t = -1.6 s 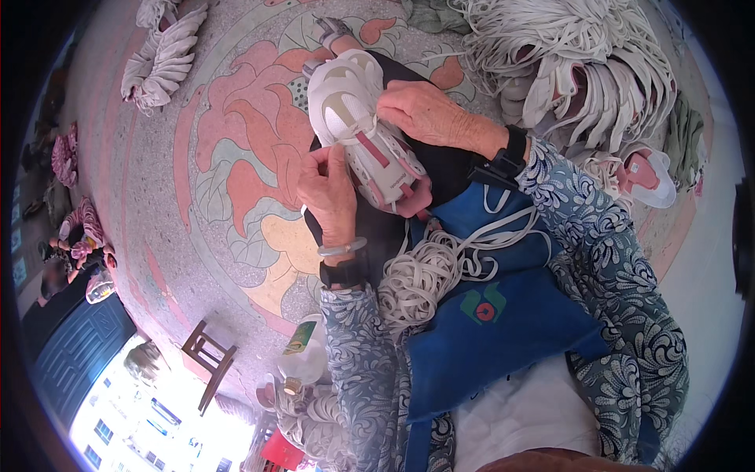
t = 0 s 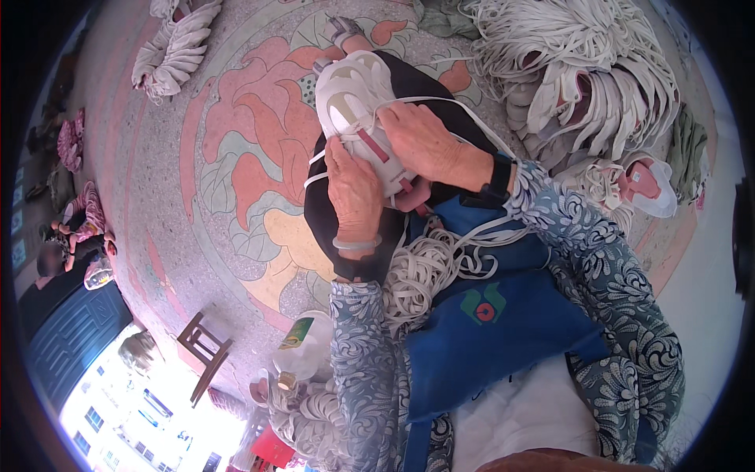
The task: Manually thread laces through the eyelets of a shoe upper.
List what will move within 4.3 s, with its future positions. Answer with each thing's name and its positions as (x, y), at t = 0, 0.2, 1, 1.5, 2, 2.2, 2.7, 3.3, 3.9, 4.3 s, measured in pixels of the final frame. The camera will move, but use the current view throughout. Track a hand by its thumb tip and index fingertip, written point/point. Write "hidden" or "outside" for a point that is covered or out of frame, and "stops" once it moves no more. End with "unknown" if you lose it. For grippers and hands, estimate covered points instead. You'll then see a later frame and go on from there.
white and pink shoe upper: (369, 142) (370, 137) (371, 135) (378, 144) (374, 141) (375, 143) (370, 141) (367, 137) (370, 141) (370, 123)
flat white shoelace: (380, 110) (380, 111) (383, 116) (377, 118) (375, 125) (370, 124) (367, 130) (371, 120) (366, 121) (361, 127)
left hand: (361, 158)/(336, 136) (377, 149)/(361, 133) (382, 141)/(371, 139) (363, 134)/(357, 134) (381, 146)/(374, 142) (373, 140)/(370, 140) (373, 161)/(358, 144) (365, 159)/(343, 137) (353, 156)/(348, 137) (361, 149)/(360, 132)
right hand: (402, 141)/(388, 114) (403, 139)/(394, 119) (407, 144)/(389, 124) (410, 141)/(385, 121) (407, 153)/(388, 135) (401, 150)/(382, 130) (387, 152)/(388, 146) (374, 158)/(377, 150) (370, 148)/(374, 137) (371, 142)/(380, 131)

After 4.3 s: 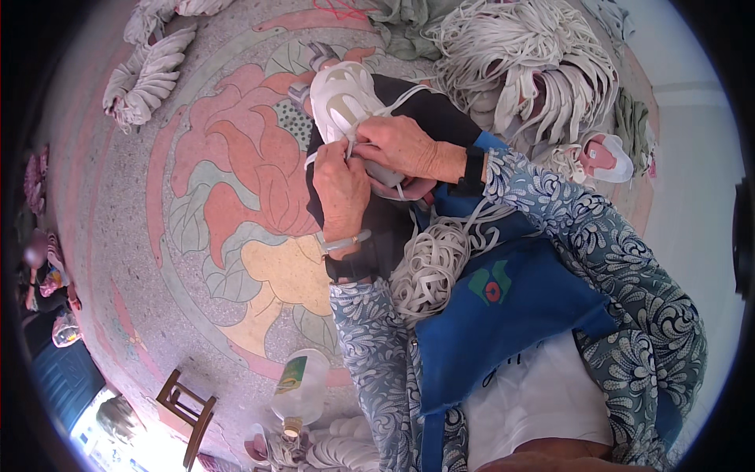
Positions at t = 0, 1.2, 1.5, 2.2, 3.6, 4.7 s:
white and pink shoe upper: (360, 132) (352, 149) (361, 160) (356, 161) (358, 161) (365, 161)
flat white shoelace: (352, 137) (363, 136) (393, 137) (418, 138) (428, 156) (411, 162)
left hand: (352, 158)/(349, 142) (319, 150)/(293, 146) (336, 127)/(313, 134) (318, 130)/(311, 136) (322, 131)/(314, 138) (353, 116)/(310, 111)
right hand: (362, 150)/(369, 140) (352, 178)/(353, 182) (430, 138)/(435, 138) (526, 100)/(527, 103) (525, 167)/(525, 165) (439, 174)/(447, 173)

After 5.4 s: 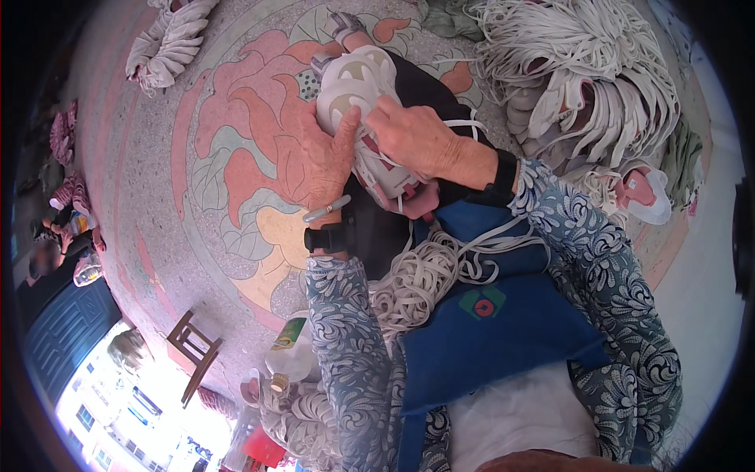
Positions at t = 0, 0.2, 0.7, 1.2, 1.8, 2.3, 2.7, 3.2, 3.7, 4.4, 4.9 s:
flat white shoelace: (375, 144) (401, 153) (392, 147) (388, 176) (409, 196) (313, 200) (259, 256) (361, 280) (303, 228) (337, 171) (340, 193)
left hand: (361, 107)/(320, 100) (363, 106)/(324, 98) (367, 105)/(321, 97) (338, 144)/(334, 140) (438, 248)/(459, 252) (201, 350)/(234, 363) (176, 394)/(181, 403) outside (204, 395)/(201, 384) (250, 409)/(244, 401) (247, 325)/(243, 310)
right hand: (382, 134)/(386, 124) (393, 125)/(398, 121) (408, 163)/(422, 144) (402, 224)/(409, 228) (436, 184)/(429, 186) (445, 141)/(429, 143) (443, 160)/(433, 154) (385, 158)/(371, 142) (557, 26)/(538, 23) (522, 43)/(521, 41) (379, 136)/(373, 126)

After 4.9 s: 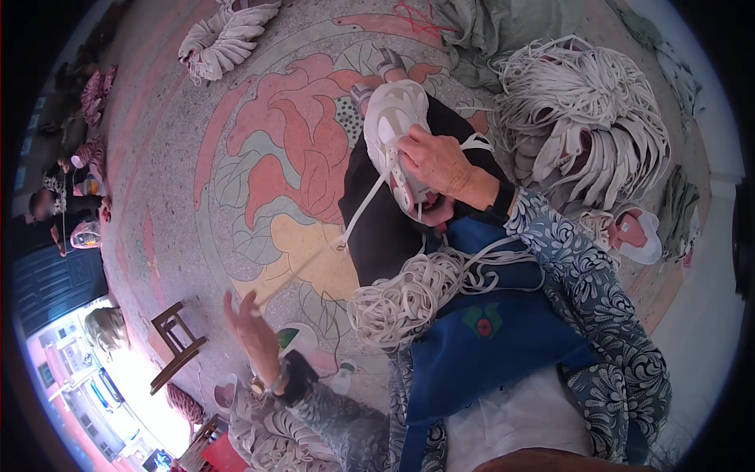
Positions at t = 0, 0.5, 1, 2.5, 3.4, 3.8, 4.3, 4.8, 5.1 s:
flat white shoelace: (368, 198) (375, 193) (377, 194) (385, 196) (408, 159) (398, 160) (412, 142) (403, 148) (400, 168)
left hand: (250, 307)/(250, 291) (352, 175)/(356, 178) (363, 151)/(361, 152) (399, 147)/(393, 153) (393, 143)/(387, 152) (389, 144)/(382, 155) (385, 144)/(378, 155) stops
right hand: (408, 157)/(406, 147) (409, 148)/(411, 140) (409, 157)/(404, 148) (420, 160)/(423, 163) (422, 162)/(426, 167) (406, 166)/(417, 152) (432, 133)/(430, 131) (420, 145)/(420, 135) (418, 216)/(415, 211)

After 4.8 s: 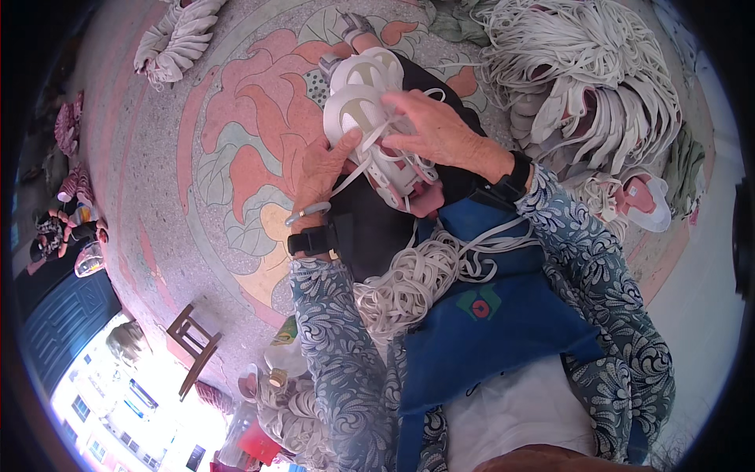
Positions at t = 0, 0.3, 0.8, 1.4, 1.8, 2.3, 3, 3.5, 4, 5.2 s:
white and pink shoe upper: (381, 149) (375, 147) (378, 150) (381, 150) (379, 150) (380, 153) (368, 166) (395, 135) (376, 136) (374, 131)
flat white shoelace: (375, 132) (374, 159) (369, 143) (390, 131) (371, 141) (405, 120) (371, 160) (407, 154) (478, 211) (333, 171)
left hand: (358, 129)/(355, 141) (355, 133)/(351, 143) (358, 130)/(354, 141) (356, 129)/(356, 138) (356, 130)/(353, 140) (356, 131)/(353, 141) (338, 152)/(337, 149) (371, 111)/(362, 121) (342, 127)/(331, 132) (372, 150)/(356, 132)
right hand: (394, 127)/(393, 114) (400, 212)/(397, 205) (394, 142)/(387, 134) (430, 98)/(421, 84) (395, 141)/(387, 128) (444, 104)/(439, 97) (383, 154)/(391, 144) (438, 172)/(450, 166) (554, 266)/(561, 254) (398, 135)/(386, 112)

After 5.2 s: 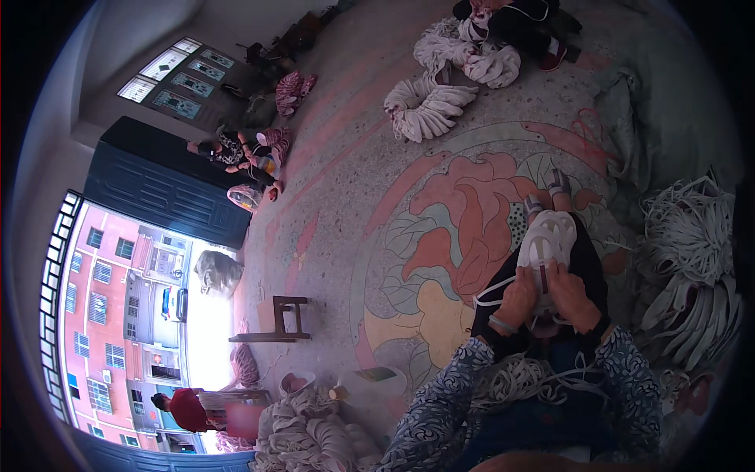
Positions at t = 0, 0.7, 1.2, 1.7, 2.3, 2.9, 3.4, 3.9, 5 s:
white and pink shoe upper: (543, 271) (551, 290) (551, 290) (551, 290) (551, 290) (551, 290) (551, 290) (548, 281) (550, 282)
flat white shoelace: (501, 284) (558, 301) (543, 317) (524, 305) (560, 319) (571, 338) (472, 356) (459, 334) (514, 336)
left hand: (534, 285)/(531, 266) (526, 302)/(533, 300) (530, 296)/(544, 294) (487, 306)/(504, 298) (559, 333)/(560, 326) (568, 343)/(571, 340) (275, 351)/(292, 353) (209, 384)/(212, 382) (403, 329)/(411, 320)
right hand: (556, 283)/(556, 262) (584, 303)/(579, 303) (559, 342)/(554, 339) (548, 355)/(544, 341) (575, 338)/(571, 322) (593, 328)/(583, 321) (593, 311)/(587, 299) (560, 310)/(559, 302) (542, 352)/(551, 350)

